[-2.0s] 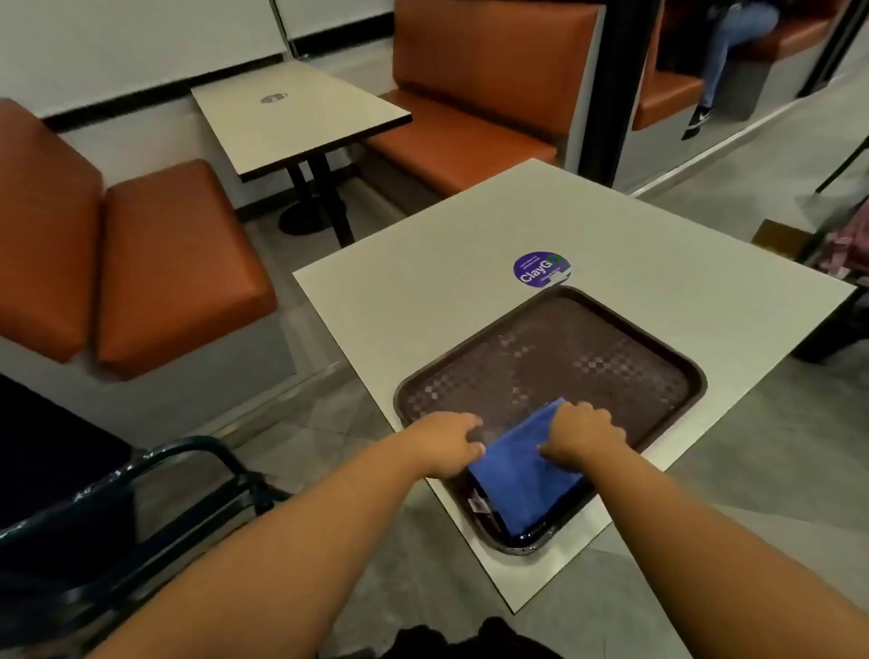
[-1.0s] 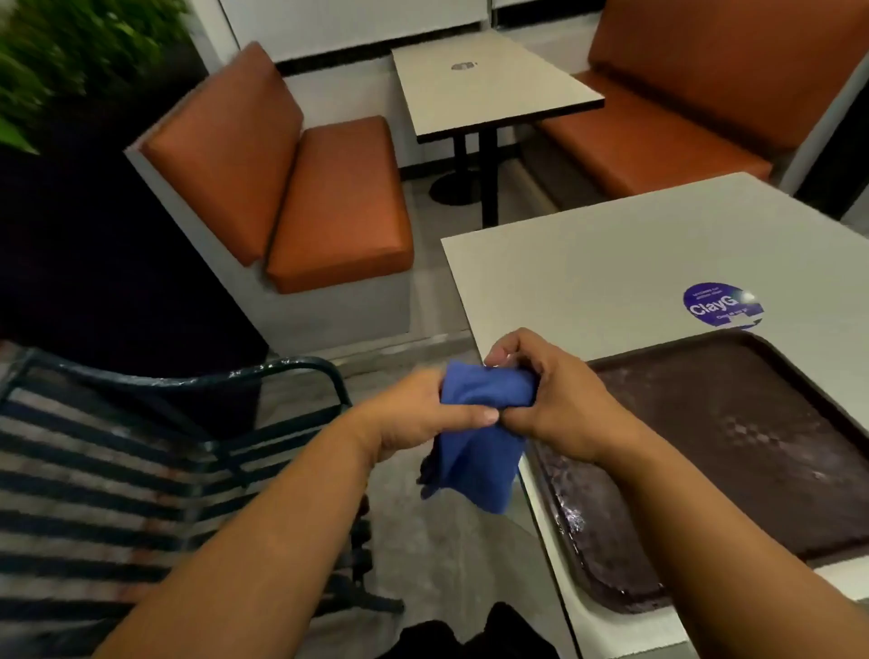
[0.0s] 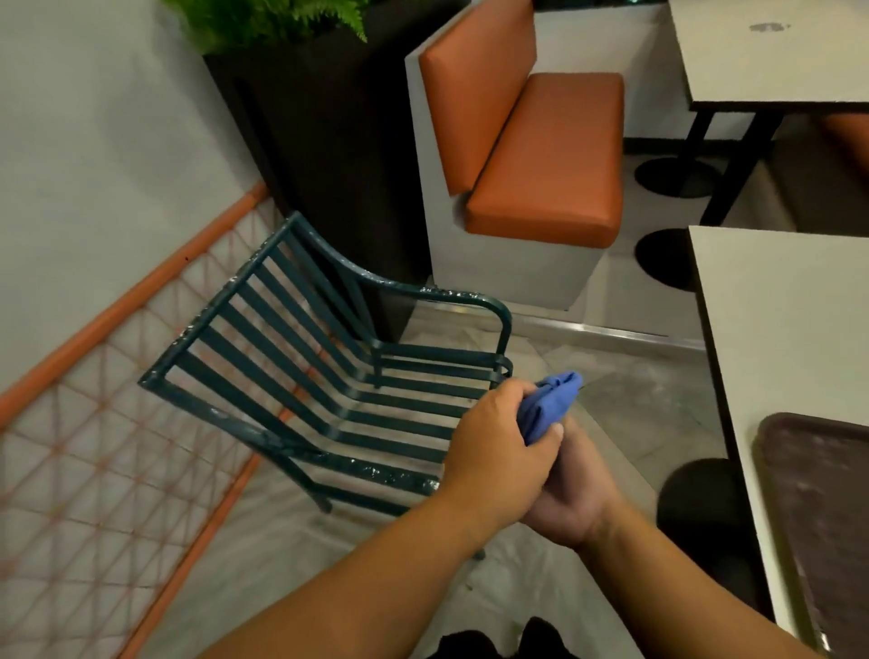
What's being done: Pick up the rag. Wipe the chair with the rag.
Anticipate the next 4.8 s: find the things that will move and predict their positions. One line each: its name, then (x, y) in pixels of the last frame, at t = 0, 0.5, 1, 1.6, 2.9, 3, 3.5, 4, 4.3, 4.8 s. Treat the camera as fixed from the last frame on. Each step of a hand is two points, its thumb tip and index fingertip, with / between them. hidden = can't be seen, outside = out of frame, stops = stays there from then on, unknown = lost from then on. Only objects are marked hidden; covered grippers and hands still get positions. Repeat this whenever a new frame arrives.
blue cloth rag: (546, 408) (398, 417) (352, 440) (462, 511) (455, 485) (453, 486) (445, 491) (439, 499) (447, 500) (422, 487)
left hand: (559, 418)/(550, 398) (406, 427)/(409, 404) (344, 416)/(384, 409) (317, 436)/(330, 440) (399, 482)/(397, 441) (401, 479)/(396, 442) (397, 480)/(387, 445) (396, 483)/(385, 451) (391, 481)/(386, 450) (388, 485)/(383, 446)
right hand: (527, 395)/(495, 404) (388, 394)/(360, 411) (386, 382)/(355, 381) (461, 510)/(461, 504) (445, 486)/(460, 470) (437, 491)/(457, 470) (455, 481)/(460, 475) (450, 527)/(445, 473) (448, 523)/(462, 473) (416, 526)/(402, 478)

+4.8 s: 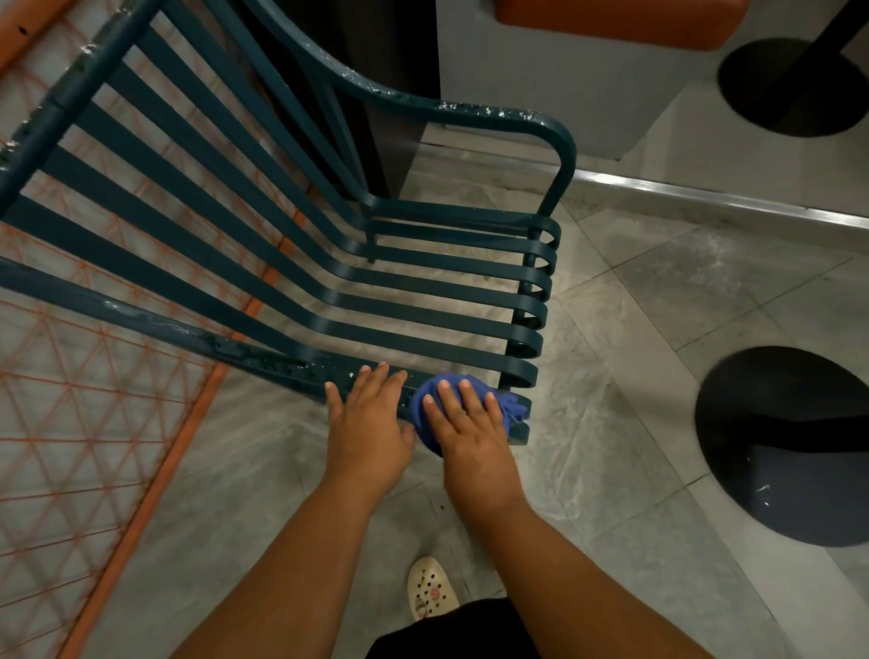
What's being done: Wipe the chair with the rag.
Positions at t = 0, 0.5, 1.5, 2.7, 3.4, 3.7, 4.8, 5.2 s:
blue cloth rag: (459, 412) (485, 427) (513, 454) (399, 406) (389, 402) (373, 396) (449, 420) (334, 397)
left hand: (411, 412)/(399, 356) (392, 413)/(391, 358) (395, 399)/(404, 353) (318, 403)/(318, 343) (312, 404)/(310, 349) (329, 403)/(331, 351) (311, 404)/(301, 346) (304, 413)/(288, 354)
right hand: (451, 463)/(429, 400) (495, 446)/(494, 391) (535, 421)/(514, 426) (414, 425)/(387, 371) (415, 447)/(384, 390) (396, 423)/(359, 373) (456, 457)/(451, 391) (345, 403)/(328, 351)

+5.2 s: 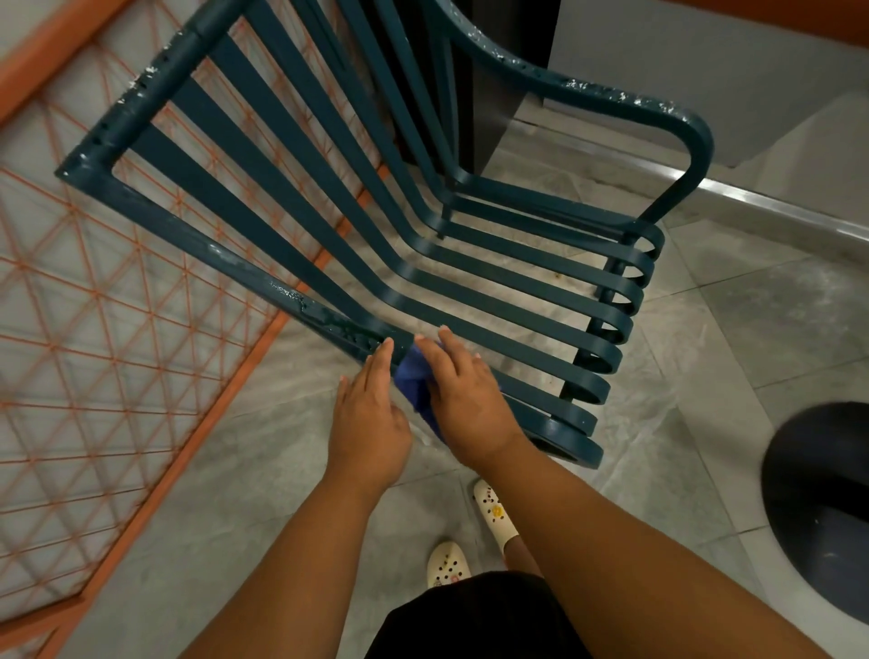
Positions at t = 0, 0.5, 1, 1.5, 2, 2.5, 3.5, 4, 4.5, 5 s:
blue cloth rag: (418, 383) (475, 403) (465, 397) (428, 377) (446, 390) (422, 383) (388, 357) (401, 359) (413, 365) (374, 363)
left hand: (389, 396)/(382, 333) (388, 395)/(377, 335) (385, 391)/(383, 342) (338, 359)/(294, 329) (262, 315)/(255, 286) (268, 302)/(265, 293) stops
right hand: (428, 392)/(420, 336) (498, 429)/(472, 371) (485, 439)/(452, 376) (441, 407)/(425, 341) (458, 404)/(449, 344) (426, 368)/(418, 328) (410, 387)/(374, 339) (423, 397)/(383, 353) (439, 404)/(395, 358) (379, 374)/(368, 314)

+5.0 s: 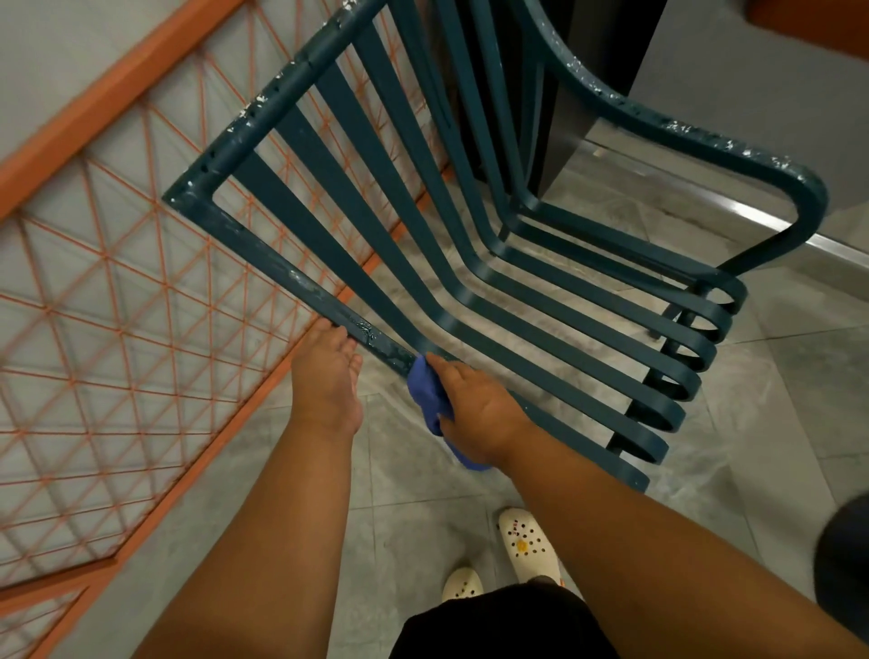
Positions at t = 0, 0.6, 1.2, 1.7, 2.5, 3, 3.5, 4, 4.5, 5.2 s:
blue cloth rag: (433, 402) (399, 364) (422, 377) (423, 390) (485, 432) (378, 354) (336, 314) (346, 321) (322, 307) (312, 293)
left hand: (342, 330)/(334, 314) (341, 329)/(337, 310) (340, 327)/(333, 310) (339, 328)/(335, 310) (328, 308)/(328, 302) (318, 304)/(315, 289) (294, 287)/(301, 270) (278, 275)/(279, 249) (256, 259)/(274, 244) (234, 248)/(268, 242)
right hand: (437, 414)/(432, 350) (422, 399)/(393, 340) (440, 414)/(400, 368) (443, 412)/(420, 356) (488, 439)/(492, 400) (385, 356)/(387, 324) (350, 358)/(317, 297) (361, 361)/(335, 300) (326, 338)/(313, 275) (332, 329)/(312, 258)

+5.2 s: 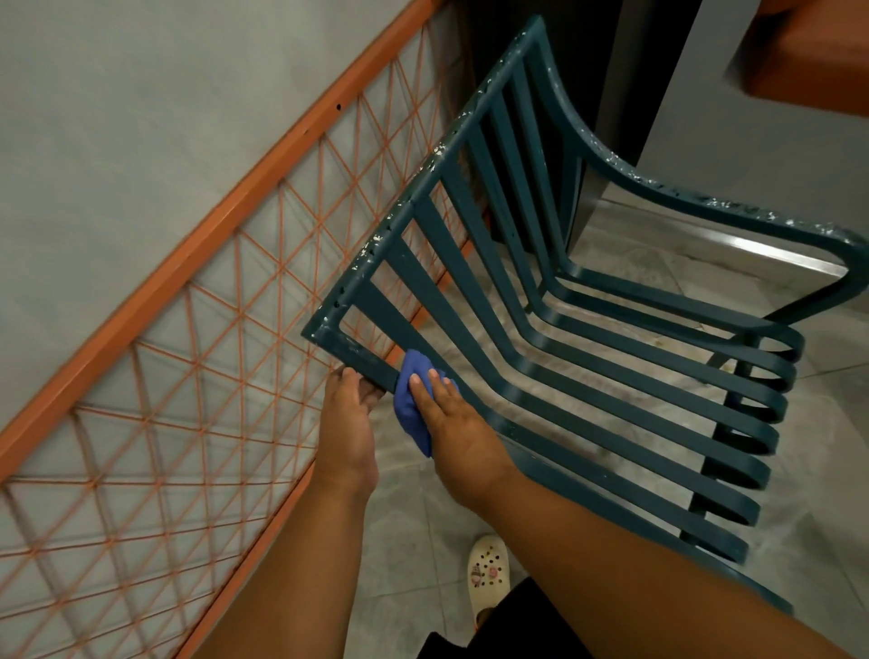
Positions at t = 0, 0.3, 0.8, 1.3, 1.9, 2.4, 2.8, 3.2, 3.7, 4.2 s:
blue cloth rag: (417, 397) (420, 400) (427, 411) (434, 422) (380, 381) (358, 363) (356, 361) (353, 369) (326, 336) (332, 313)
left hand: (352, 367)/(375, 355) (350, 365)/(374, 353) (351, 362)/(372, 354) (348, 361)/(367, 355) (349, 367)/(348, 347) (326, 359)/(352, 354) (323, 359)/(357, 352) (307, 341)/(344, 335) (259, 332)/(323, 325) (246, 327)/(317, 323)
right hand: (436, 429)/(417, 366) (444, 436)/(414, 382) (435, 436)/(425, 377) (443, 416)/(430, 389) (398, 389)/(381, 348) (370, 413)/(352, 350) (371, 410)/(356, 342) (369, 387)/(351, 349) (344, 368)/(317, 323) (316, 370)/(291, 349)

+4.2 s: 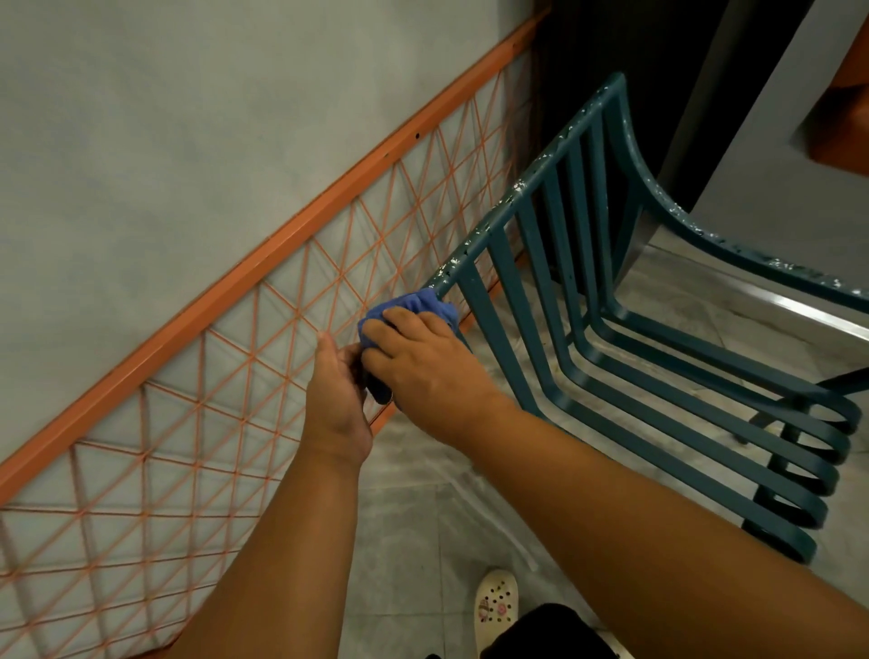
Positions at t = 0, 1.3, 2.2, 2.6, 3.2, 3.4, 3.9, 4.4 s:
blue cloth rag: (407, 326) (411, 337) (435, 290) (427, 301) (466, 261) (440, 292) (443, 287) (469, 257)
left hand: (329, 329)/(391, 333) (337, 312)/(359, 305) (348, 300)/(373, 296) (347, 301)/(372, 301) (411, 324)/(386, 308) (412, 324)/(394, 315) (414, 322)/(396, 315) (422, 300)/(405, 303)
right hand: (386, 377)/(365, 355) (422, 359)/(388, 329) (453, 320)/(418, 286) (454, 336)/(410, 301) (459, 295)/(425, 244) (457, 335)/(418, 299) (457, 326)/(420, 291) (475, 295)/(436, 245)

